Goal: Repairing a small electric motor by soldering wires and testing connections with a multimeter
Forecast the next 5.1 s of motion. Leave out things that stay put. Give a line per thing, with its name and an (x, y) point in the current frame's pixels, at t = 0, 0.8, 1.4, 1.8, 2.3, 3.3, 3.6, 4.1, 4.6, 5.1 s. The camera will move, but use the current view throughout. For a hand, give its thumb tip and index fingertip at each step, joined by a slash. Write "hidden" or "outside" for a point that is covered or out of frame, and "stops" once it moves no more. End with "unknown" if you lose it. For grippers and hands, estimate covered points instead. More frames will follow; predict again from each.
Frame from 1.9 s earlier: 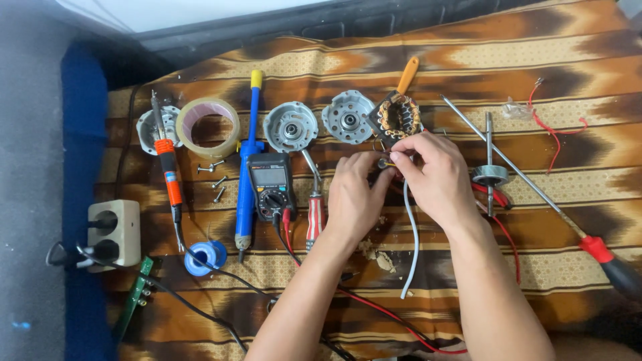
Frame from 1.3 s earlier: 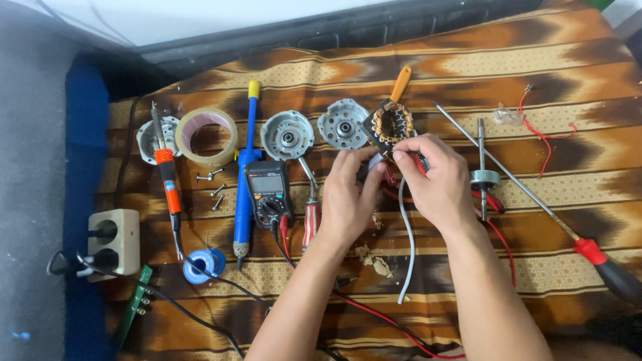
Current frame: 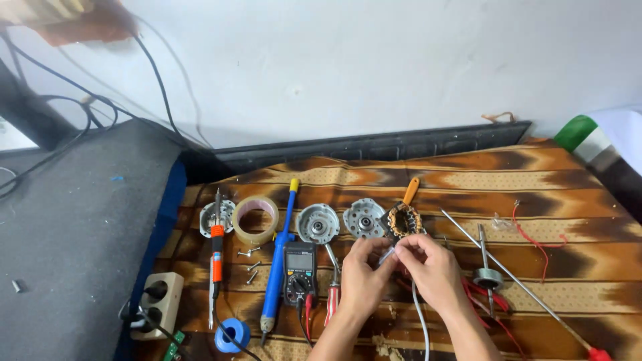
left hand: (397, 254)/(393, 245) (392, 250)/(393, 245) (388, 247)/(389, 245) (381, 247)/(382, 243) (381, 245)/(384, 242) (387, 254)/(386, 250) (381, 251)/(381, 250) (388, 254)/(387, 249) (393, 254)/(392, 248) (380, 250)/(382, 249)

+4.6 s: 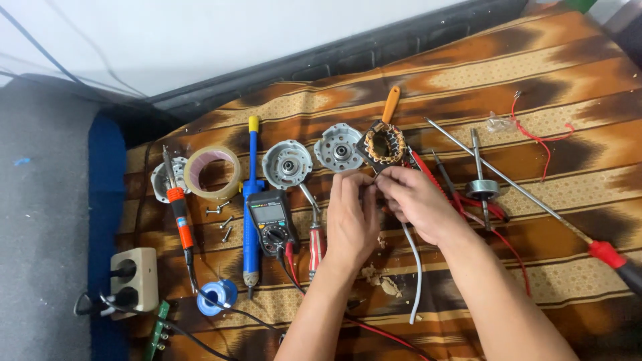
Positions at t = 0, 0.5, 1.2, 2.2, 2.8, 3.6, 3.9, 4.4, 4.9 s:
orange soldering iron: (178, 207) (178, 207) (178, 207) (178, 207) (178, 207) (178, 207) (178, 206) (152, 210) (355, 205)
left hand: (371, 187)/(369, 180) (358, 182)/(361, 180) (360, 183)/(363, 182) (377, 212)/(370, 196) (391, 204)/(382, 189) (266, 211)/(267, 201) (197, 215)/(172, 224) (166, 224)/(164, 233) (383, 249)/(354, 232)
right hand: (376, 181)/(368, 185) (382, 175)/(377, 174) (374, 184)/(370, 184) (378, 192)/(385, 195) (398, 162)/(397, 167) (417, 155)/(411, 154) (414, 151)/(407, 152) (404, 157)/(398, 156) (354, 223)/(339, 206)

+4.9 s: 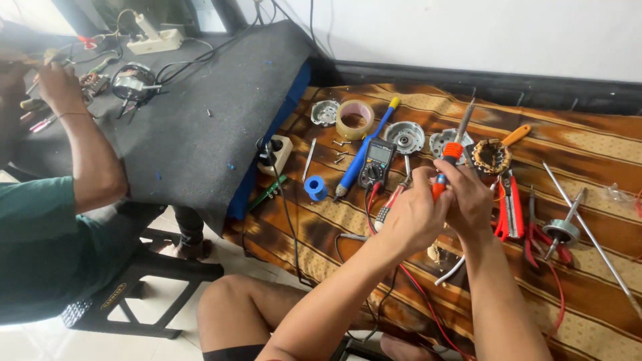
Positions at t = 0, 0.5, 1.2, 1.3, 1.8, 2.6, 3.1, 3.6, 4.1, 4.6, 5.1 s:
orange soldering iron: (447, 163) (505, 159) (505, 174) (504, 174) (505, 180) (510, 185) (579, 193) (573, 200) (567, 202) stops
blue solder spool: (315, 188) (316, 187) (464, 182) (459, 181) (447, 180) (450, 189) (438, 172) (440, 176) stops
left hand: (451, 195)/(436, 178) (329, 193)/(308, 178) (473, 197)/(473, 160) (467, 198)/(465, 161) (450, 194)/(452, 166) (454, 202)/(453, 177) (445, 180)/(436, 167) (446, 183)/(437, 172) (446, 184)/(437, 173) stops
right hand: (438, 179)/(434, 162) (502, 163)/(514, 147) (489, 186)/(496, 170) (487, 188)/(491, 170) (493, 187)/(494, 177) (496, 191)/(497, 184) (601, 190)/(590, 196) (596, 191)/(588, 202) (588, 192)/(582, 205) stops

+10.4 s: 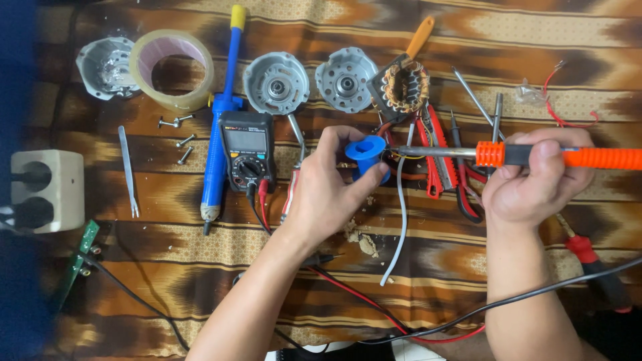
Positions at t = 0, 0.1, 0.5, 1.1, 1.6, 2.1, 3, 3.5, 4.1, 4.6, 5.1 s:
orange soldering iron: (517, 154) (515, 153) (514, 153) (542, 132) (292, 193) (106, 84) (110, 95) stops
blue solder spool: (368, 156) (368, 156) (368, 156) (324, 155) (146, 198) (154, 207) stops
orange-handled wire cutters: (401, 173) (401, 173) (401, 173) (401, 173) (401, 173) (401, 173) (401, 173) (401, 173) (416, 181) (488, 118) (456, 122)
left hand: (383, 169)/(360, 145) (383, 168)/(360, 145) (384, 168)/(360, 143) (344, 166)/(305, 135) (169, 203)/(130, 184) (133, 238)/(126, 224) (255, 263)/(253, 249) (377, 157)/(366, 141) (371, 138)/(368, 132) (380, 141)/(380, 127) (377, 134)/(377, 127)
right hand: (551, 145)/(532, 149) (551, 145)/(531, 147) (548, 143)/(528, 148) (567, 147)/(565, 124) (284, 217)/(252, 195) (118, 102)/(100, 90) (454, 121)/(449, 113) (402, 183)/(403, 174) (431, 186)/(426, 191) (518, 139)/(492, 146) (485, 138)/(467, 127)

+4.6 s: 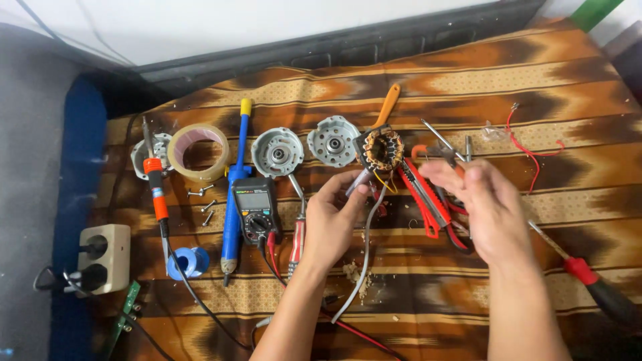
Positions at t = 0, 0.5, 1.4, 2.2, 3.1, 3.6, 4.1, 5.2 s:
orange-handled wire cutters: (444, 160) (416, 167) (398, 189) (391, 190) (384, 191) (442, 177) (398, 187) (390, 188)
left hand: (365, 188)/(365, 177) (361, 183)/(362, 177) (353, 182)/(346, 172) (360, 185)/(349, 172) (349, 186)/(343, 173) (349, 181)/(346, 174) stops
right hand: (471, 174)/(454, 181) (444, 176)/(425, 170) (394, 199)/(398, 200) (389, 200)/(388, 201) (378, 197)/(384, 211) (428, 175)/(419, 185) (387, 187)/(394, 198) (380, 191)/(396, 206)

